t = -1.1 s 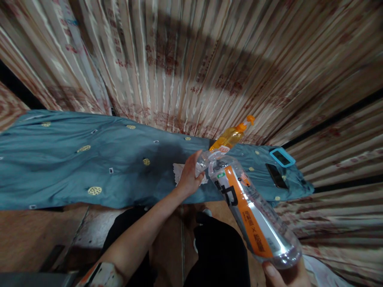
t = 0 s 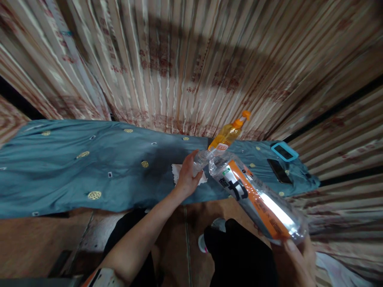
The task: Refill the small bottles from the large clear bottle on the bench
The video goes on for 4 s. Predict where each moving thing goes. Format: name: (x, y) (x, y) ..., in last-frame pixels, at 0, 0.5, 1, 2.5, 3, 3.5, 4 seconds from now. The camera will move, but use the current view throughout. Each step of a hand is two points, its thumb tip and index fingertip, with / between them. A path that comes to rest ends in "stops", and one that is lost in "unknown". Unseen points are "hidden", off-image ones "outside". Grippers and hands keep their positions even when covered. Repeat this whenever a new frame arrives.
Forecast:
large clear bottle with orange and silver label: (259, 198) (254, 193) (253, 186) (256, 188) (256, 191) (257, 192) (258, 193)
right hand: (282, 232)/(288, 207) (281, 225)/(282, 200) (280, 213)/(278, 189) (284, 214)/(282, 190) (282, 217)/(283, 194) (281, 221)/(285, 196) (280, 223)/(286, 198)

